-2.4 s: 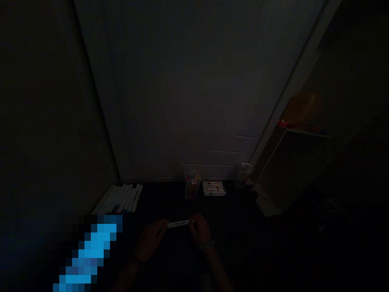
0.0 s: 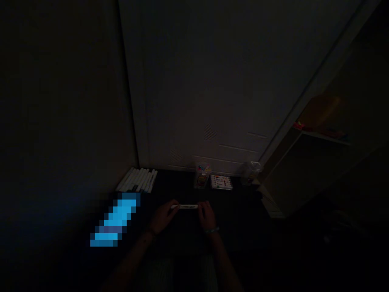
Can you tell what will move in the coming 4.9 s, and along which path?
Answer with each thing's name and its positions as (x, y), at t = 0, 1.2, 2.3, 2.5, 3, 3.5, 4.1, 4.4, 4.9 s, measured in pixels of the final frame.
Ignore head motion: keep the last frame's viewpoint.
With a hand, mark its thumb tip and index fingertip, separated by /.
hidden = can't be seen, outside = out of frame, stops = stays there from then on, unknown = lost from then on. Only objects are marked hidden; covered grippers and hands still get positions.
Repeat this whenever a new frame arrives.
left hand: (179, 207)/(181, 207) (179, 208)/(180, 209) (178, 208)/(180, 209) (179, 208)/(180, 208) (179, 206)/(180, 207) (178, 205)/(180, 203) (177, 203)/(178, 201) stops
right hand: (200, 207)/(197, 206) (199, 208)/(197, 207) (200, 207)/(196, 207) (199, 208)/(197, 207) (200, 205)/(197, 205) (203, 199)/(199, 200) (204, 199)/(200, 198) (204, 200)/(199, 200) (204, 200)/(199, 202)

